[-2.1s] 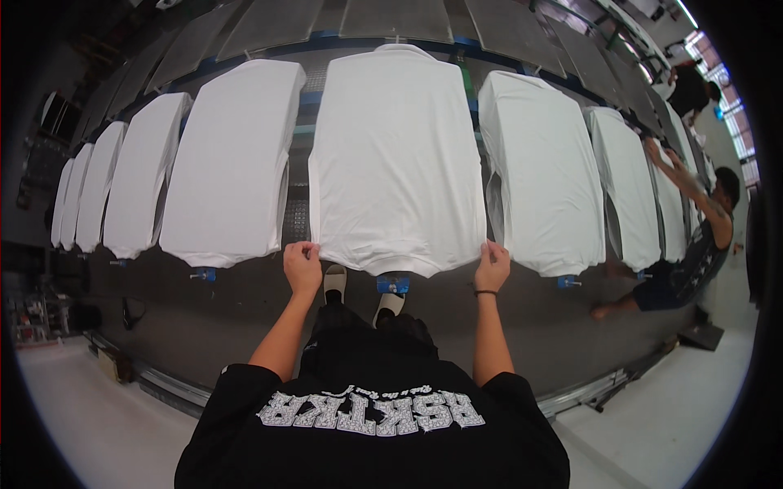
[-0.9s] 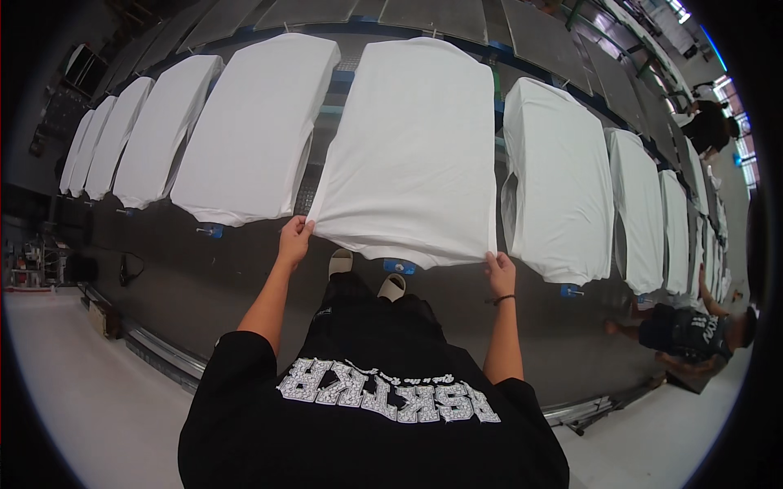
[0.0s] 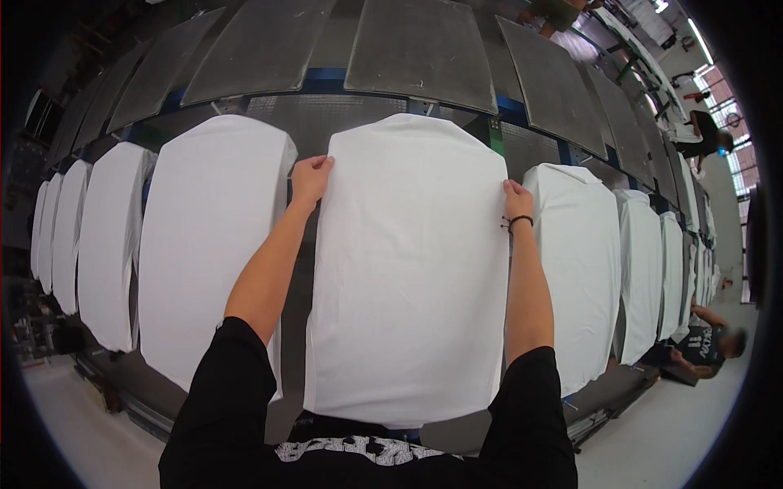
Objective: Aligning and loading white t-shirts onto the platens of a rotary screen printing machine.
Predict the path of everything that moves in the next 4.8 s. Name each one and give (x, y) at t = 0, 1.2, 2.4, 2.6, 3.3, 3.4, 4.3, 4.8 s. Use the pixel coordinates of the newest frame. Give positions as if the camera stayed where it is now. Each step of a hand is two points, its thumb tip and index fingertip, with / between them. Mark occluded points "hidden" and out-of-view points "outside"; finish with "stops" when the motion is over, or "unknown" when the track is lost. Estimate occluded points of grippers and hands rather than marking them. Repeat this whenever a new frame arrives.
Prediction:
white t-shirt: (410, 257) (409, 247) (409, 293) (409, 284) (412, 259) (409, 256) (413, 248) (409, 267)
left hand: (333, 161)/(329, 164) (334, 118)/(324, 120) (306, 378)/(303, 379) (305, 375)/(303, 376) (321, 166)/(317, 167) (332, 143)/(329, 147) (335, 133)/(331, 136) (318, 371)/(306, 351)
right hand: (503, 182)/(509, 182) (506, 152)/(513, 154) (488, 382)/(491, 379) (488, 381)/(490, 376) (508, 195)/(511, 192) (503, 173)/(504, 176) (508, 159)/(512, 163) (492, 347)/(506, 334)

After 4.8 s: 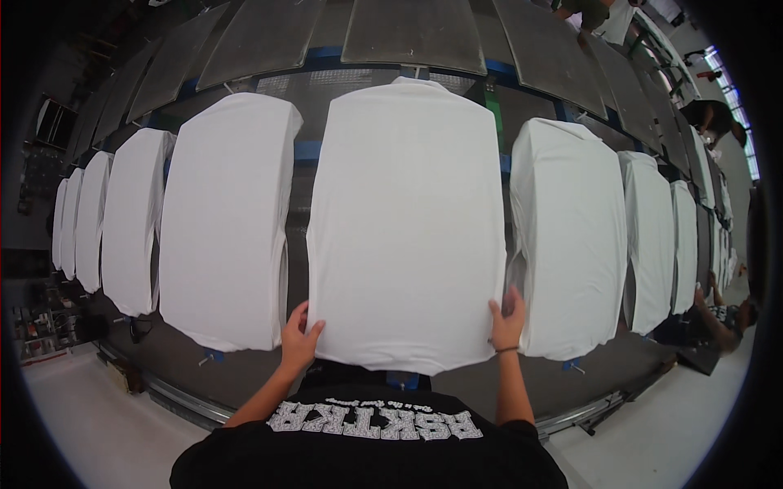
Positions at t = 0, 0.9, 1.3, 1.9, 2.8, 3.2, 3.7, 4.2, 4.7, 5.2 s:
white t-shirt: (407, 218) (409, 233) (407, 232) (407, 227) (406, 252) (407, 235) (408, 249) (405, 244) (405, 244) (408, 238)
left hand: (322, 318)/(311, 299) (308, 323)/(310, 325) (310, 328)/(309, 323) (311, 326)/(304, 315) (395, 367)/(396, 355) (391, 338)/(388, 336) (380, 375)/(400, 358) (403, 356)/(407, 335) (329, 321)/(307, 307) (303, 298)/(313, 303)
right hand: (494, 301)/(509, 289) (495, 330)/(497, 331) (489, 332)/(493, 329) (485, 335)/(496, 315) (416, 363)/(417, 360) (419, 327)/(422, 324) (422, 379)/(413, 366) (413, 363)/(416, 337) (481, 327)/(500, 308) (496, 308)/(487, 313)

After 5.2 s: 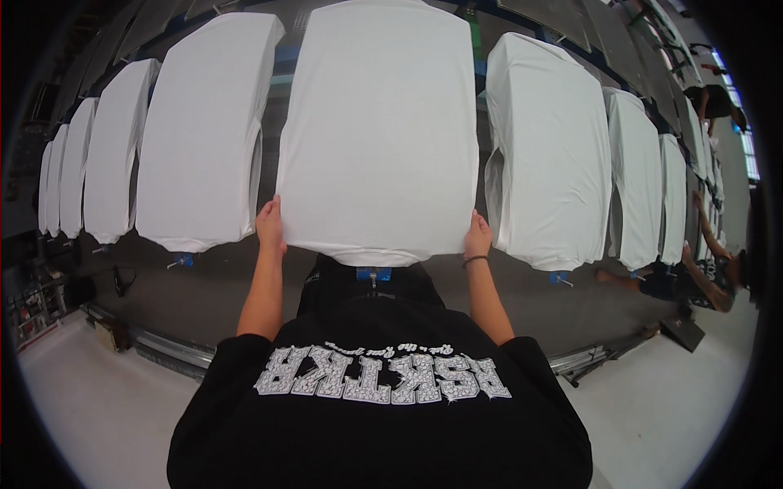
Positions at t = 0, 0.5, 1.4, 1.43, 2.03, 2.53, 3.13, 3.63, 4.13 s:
left hand: (275, 195)/(285, 201) (280, 172)/(292, 180) (281, 143)/(292, 153) (282, 142)/(292, 152) (289, 126)/(297, 141) (279, 174)/(290, 188) (275, 195)/(291, 208) (263, 211)/(279, 223) (264, 225)/(282, 219)
right hand: (474, 211)/(465, 216) (479, 201)/(469, 204) (473, 164)/(465, 167) (475, 163)/(466, 165) (480, 145)/(468, 151) (480, 204)/(465, 203) (477, 217)/(463, 215) (484, 221)/(469, 216) (476, 225)/(463, 220)

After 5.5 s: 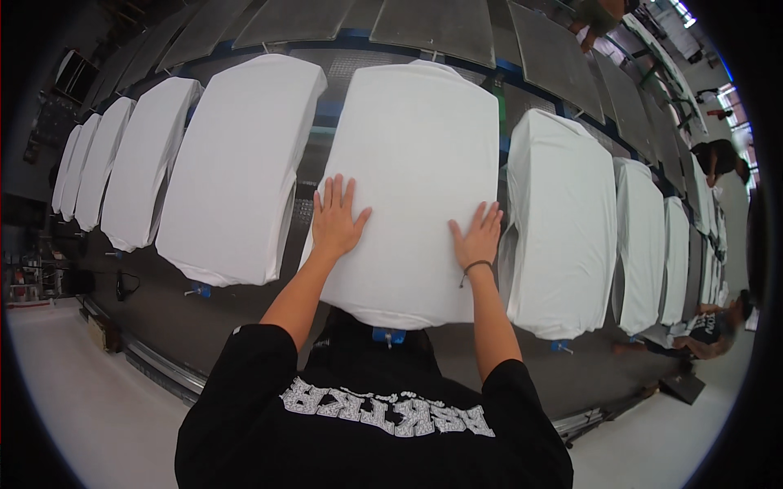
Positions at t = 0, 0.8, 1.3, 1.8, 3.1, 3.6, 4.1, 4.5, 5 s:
white t-shirt: (565, 220) (565, 220) (565, 220) (565, 220) (565, 220) (565, 220) (550, 224) (543, 218) (555, 221)
left hand: (365, 210)/(350, 181) (337, 136)/(347, 139) (380, 126)/(377, 99) (431, 216)/(453, 190) (379, 254)/(379, 223) (332, 240)/(301, 219) (420, 238)/(412, 215) (490, 287)/(482, 290) (534, 291)/(527, 290)
right hand: (453, 224)/(483, 204) (506, 185)/(500, 192) (456, 178)/(481, 158) (471, 175)/(492, 161) (424, 245)/(447, 216) (448, 328)/(457, 302) (588, 303)/(598, 296) (587, 302)/(588, 302) (612, 288)/(606, 283)

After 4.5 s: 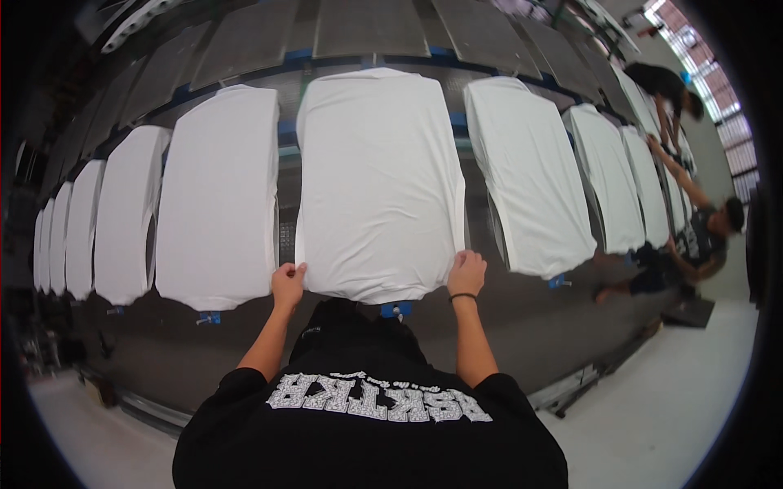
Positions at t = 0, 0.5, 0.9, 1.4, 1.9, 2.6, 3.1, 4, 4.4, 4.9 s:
left hand: (308, 265)/(307, 271) (313, 256)/(314, 257) (305, 286)/(306, 290) (310, 229)/(302, 223) (311, 108)/(310, 113) (304, 76)/(300, 80) (302, 196)/(295, 193) (304, 281)/(304, 283) (305, 284)/(304, 284) (301, 222)/(295, 216)
right hand: (459, 257)/(463, 256) (481, 231)/(474, 227) (470, 272)/(471, 267) (477, 201)/(479, 197) (450, 106)/(455, 107) (447, 76)/(451, 79) (467, 182)/(468, 183) (473, 268)/(474, 266) (473, 275)/(474, 269) (481, 199)/(480, 190)

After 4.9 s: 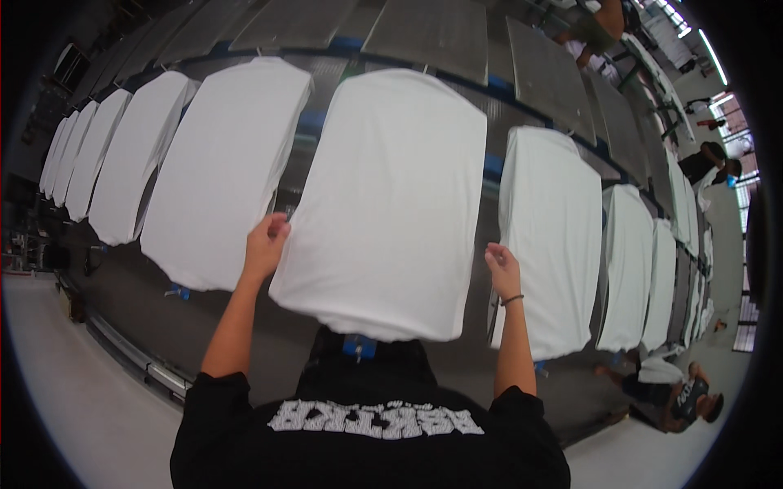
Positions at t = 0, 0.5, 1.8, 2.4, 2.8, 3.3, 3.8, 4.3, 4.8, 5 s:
white t-shirt: (389, 199) (392, 187) (402, 178) (386, 191) (387, 197) (384, 204) (387, 205) stops
left hand: (288, 223)/(284, 215) (325, 91)/(330, 105) (342, 72)/(336, 77) (308, 182)/(297, 164) (281, 282)/(275, 281) (276, 282)/(275, 278) (274, 282)/(274, 283) (275, 282)/(276, 286) (293, 216)/(287, 227) (286, 219)/(283, 229)
right hand: (486, 254)/(489, 244) (477, 131)/(479, 136) (487, 114)/(487, 122) (470, 248)/(479, 233) (453, 325)/(463, 324) (453, 323)/(456, 317) (456, 321)/(458, 314) (459, 315)/(456, 318) (469, 260)/(466, 266) (466, 274)/(464, 278)

